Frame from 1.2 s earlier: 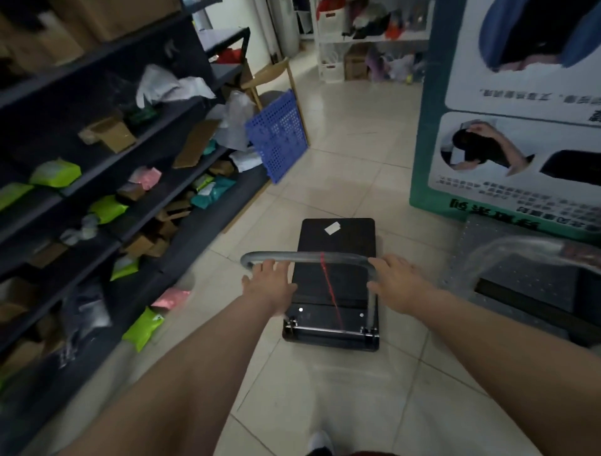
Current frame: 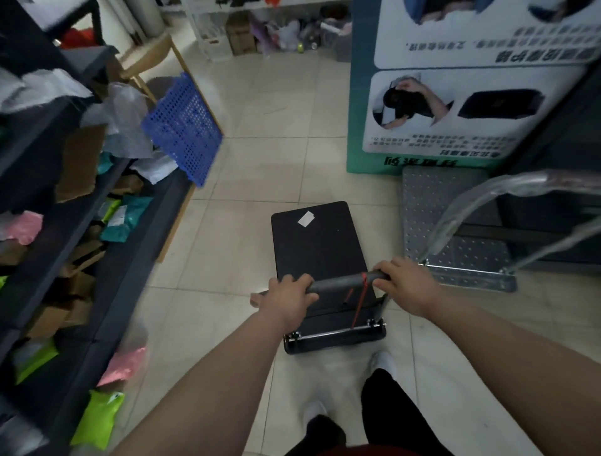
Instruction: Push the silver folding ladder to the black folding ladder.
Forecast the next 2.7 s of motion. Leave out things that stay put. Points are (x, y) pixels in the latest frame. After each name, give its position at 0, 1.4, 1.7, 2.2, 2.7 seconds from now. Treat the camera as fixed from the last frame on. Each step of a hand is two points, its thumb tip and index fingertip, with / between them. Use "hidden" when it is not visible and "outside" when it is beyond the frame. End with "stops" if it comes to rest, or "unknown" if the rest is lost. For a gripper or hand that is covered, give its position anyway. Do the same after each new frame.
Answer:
black folding platform cart with grey handle: (324, 271) (377, 182) (367, 165) (364, 158) (375, 162)
left hand: (312, 290)/(308, 287) (358, 191)/(356, 190) (351, 174)/(350, 174) (363, 166)/(359, 167) (378, 166)/(375, 150)
right hand: (373, 279)/(373, 270) (415, 194)/(410, 186) (406, 181)/(401, 174) (418, 170)/(414, 163) (421, 177)/(431, 159)

